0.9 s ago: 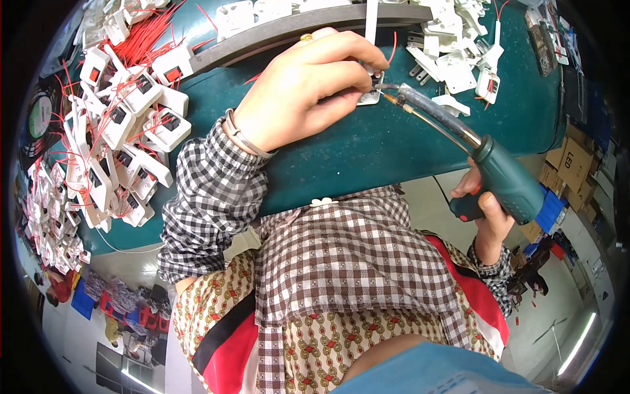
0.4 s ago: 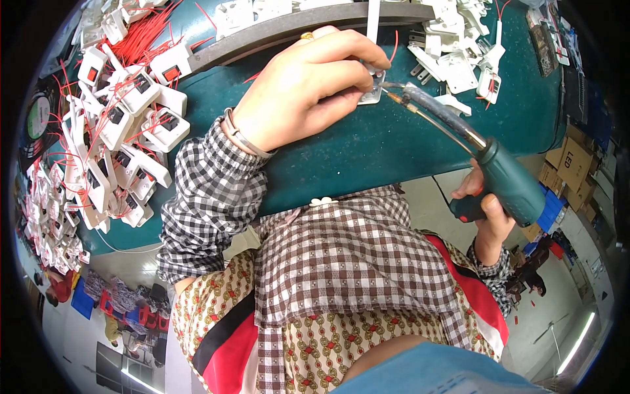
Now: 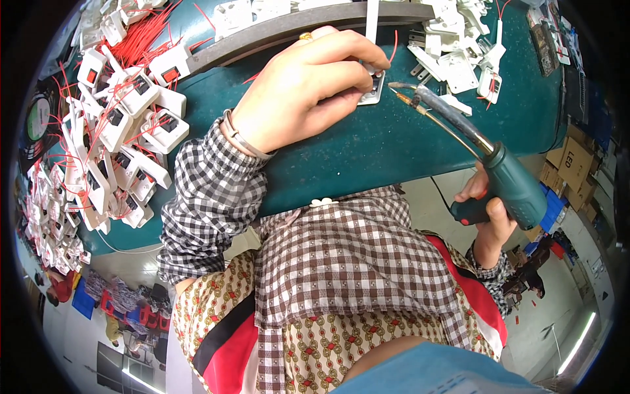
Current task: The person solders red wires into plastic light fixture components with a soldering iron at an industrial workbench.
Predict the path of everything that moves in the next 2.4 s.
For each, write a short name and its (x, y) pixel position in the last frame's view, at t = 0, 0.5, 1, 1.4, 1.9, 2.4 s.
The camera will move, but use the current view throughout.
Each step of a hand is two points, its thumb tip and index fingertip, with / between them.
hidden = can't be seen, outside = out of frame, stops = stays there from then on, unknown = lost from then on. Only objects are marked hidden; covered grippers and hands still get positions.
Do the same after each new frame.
teal soldering gun: (503, 172) (496, 170) (494, 168) (495, 169) (503, 172) (521, 175)
left hand: (353, 91)/(364, 86) (355, 93)/(363, 85) (355, 93)/(363, 85) (355, 91)/(362, 86) (355, 93)/(363, 85) (356, 109)/(373, 91)
right hand: (491, 205)/(479, 161) (491, 200)/(473, 156) (487, 199)/(471, 155) (487, 202)/(473, 158) (495, 205)/(477, 158) (532, 203)/(501, 164)

